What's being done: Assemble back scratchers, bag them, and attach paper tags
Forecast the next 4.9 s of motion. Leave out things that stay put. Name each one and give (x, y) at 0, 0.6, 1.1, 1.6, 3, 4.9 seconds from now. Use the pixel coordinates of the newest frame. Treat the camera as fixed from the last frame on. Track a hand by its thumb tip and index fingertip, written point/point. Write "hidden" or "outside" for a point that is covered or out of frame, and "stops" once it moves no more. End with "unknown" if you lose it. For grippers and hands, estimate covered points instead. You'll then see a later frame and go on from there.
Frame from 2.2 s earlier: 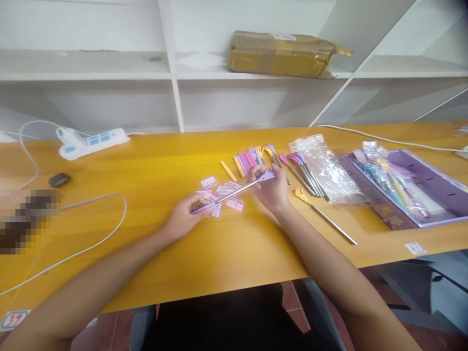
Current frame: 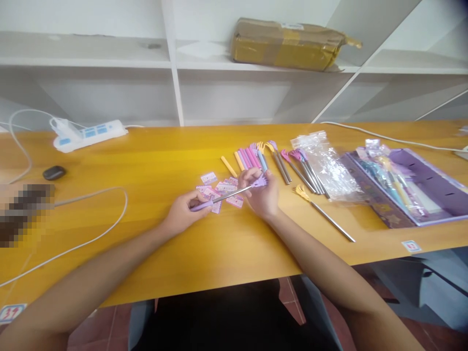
purple telescopic back scratcher: (228, 195) (226, 198) (222, 201) (220, 202) (218, 204) (362, 202)
left hand: (211, 208)/(204, 207) (212, 209)/(203, 208) (213, 211)/(203, 209) (213, 211)/(204, 209) (213, 212)/(205, 210) (222, 235)/(212, 239)
right hand: (268, 166)/(248, 181) (262, 171)/(242, 186) (255, 176)/(236, 192) (251, 179)/(233, 195) (246, 182)/(232, 201) unknown

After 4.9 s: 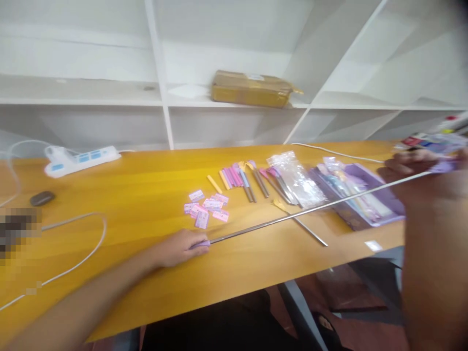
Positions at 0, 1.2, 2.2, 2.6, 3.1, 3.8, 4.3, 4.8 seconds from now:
purple telescopic back scratcher: (314, 210) (223, 215) (222, 219) (222, 219) (218, 219) (214, 223) (207, 229) (205, 231)
left hand: (208, 250)/(199, 255) (204, 233)/(195, 245) (200, 234)/(192, 245) (200, 235)/(199, 241) (196, 233)/(195, 235) (200, 235)/(195, 240) (200, 238)/(196, 240) (200, 237)/(198, 235)

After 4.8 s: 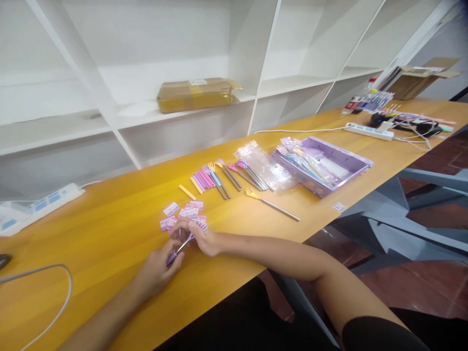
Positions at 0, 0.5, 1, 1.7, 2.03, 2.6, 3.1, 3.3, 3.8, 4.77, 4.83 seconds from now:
left hand: (181, 253)/(181, 251) (181, 253)/(183, 252) (181, 251)/(183, 253) (181, 249)/(181, 255) (182, 249)/(181, 255) (182, 248)/(181, 256) (183, 248)/(180, 257) (183, 248)/(178, 258) (183, 248)/(175, 260) stops
right hand: (193, 223)/(172, 239) (191, 222)/(171, 241) (190, 220)/(173, 239) (192, 215)/(176, 234) (193, 215)/(176, 233) (193, 215)/(178, 231) (193, 215)/(179, 232) (193, 215)/(180, 231) (194, 215)/(180, 231) (195, 212)/(184, 230) (196, 213)/(184, 230)

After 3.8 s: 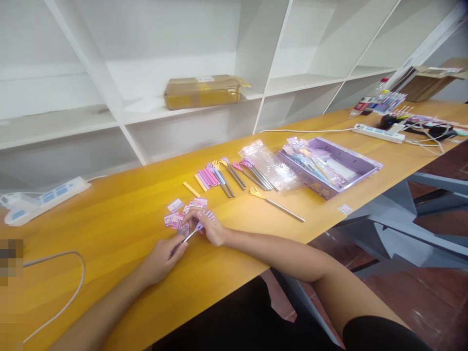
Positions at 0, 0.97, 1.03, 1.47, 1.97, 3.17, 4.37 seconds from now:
purple telescopic back scratcher: (186, 240) (186, 238) (186, 238) (190, 223) (222, 198) (200, 206) (181, 242)
left hand: (187, 243)/(178, 254) (187, 243)/(177, 255) (187, 243)/(177, 255) (177, 240)/(170, 252) (153, 247)/(151, 256) (160, 248)/(156, 263) (176, 251)/(176, 261)
right hand: (199, 211)/(184, 227) (201, 208)/(189, 226) (201, 209)/(188, 226) (218, 181)/(204, 200) (292, 133)/(283, 145) (239, 149)/(228, 168) (191, 212)/(186, 235)

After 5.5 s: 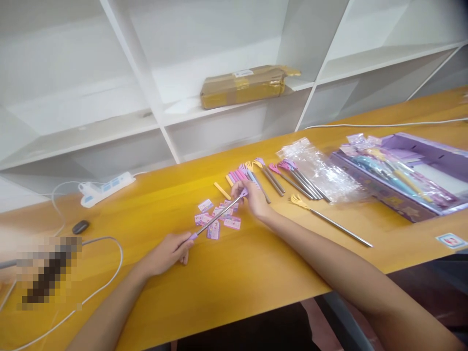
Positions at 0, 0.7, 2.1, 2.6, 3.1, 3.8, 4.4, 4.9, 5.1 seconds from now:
purple telescopic back scratcher: (214, 219) (256, 196) (213, 242) (191, 218) (192, 218) (200, 222) (207, 224) (240, 192) (216, 212)
clear plastic bag: hidden hidden hidden hidden hidden (230, 183) (213, 194) (166, 191) (161, 193)
left hand: (195, 241)/(190, 255) (178, 233)/(173, 246) (209, 246)/(201, 262) (186, 228)/(186, 240) (188, 228)/(188, 239) unknown
right hand: (241, 178)/(234, 198) (356, 137)/(345, 146) (236, 208)/(212, 228) (289, 166)/(293, 168) (311, 174)/(323, 171) (233, 187)/(237, 190) (209, 227)/(207, 226) (237, 192)/(236, 203) (221, 216)/(226, 227)

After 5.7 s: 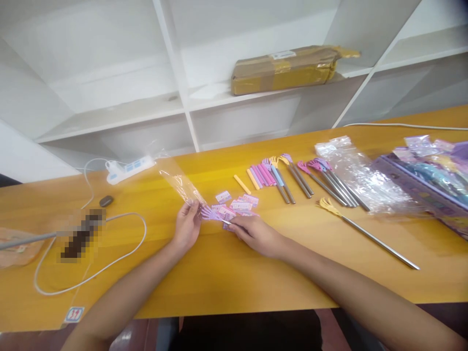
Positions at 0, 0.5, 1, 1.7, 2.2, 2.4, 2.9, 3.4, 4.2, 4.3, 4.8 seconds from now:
purple telescopic back scratcher: (225, 221) (226, 217) (226, 218) (224, 218) (208, 208) (206, 214) (207, 212) (206, 209) (205, 203) (205, 199) (208, 206)
clear plastic bag: (181, 183) (175, 186) (179, 187) (202, 204) (194, 197) (178, 200) (196, 204) (198, 201) (205, 205) (207, 204) (207, 209)
left hand: (197, 201)/(197, 204) (193, 199)/(196, 202) (199, 203)/(203, 204) (210, 212)/(213, 214) (212, 213)/(212, 213) (216, 218)/(217, 219) (209, 208)/(212, 213) (210, 208)/(212, 214) (225, 226)/(225, 231) (222, 222)/(223, 224) (216, 213)/(219, 210)
right hand: (230, 225)/(236, 235) (233, 222)/(236, 232) (233, 222)/(238, 232) (230, 224)/(227, 207) (230, 228)/(225, 208) (229, 232)/(223, 209) (230, 234)/(231, 230) (231, 234)/(231, 235) (229, 237)/(229, 224) (230, 240)/(226, 220) (233, 244)/(230, 244)

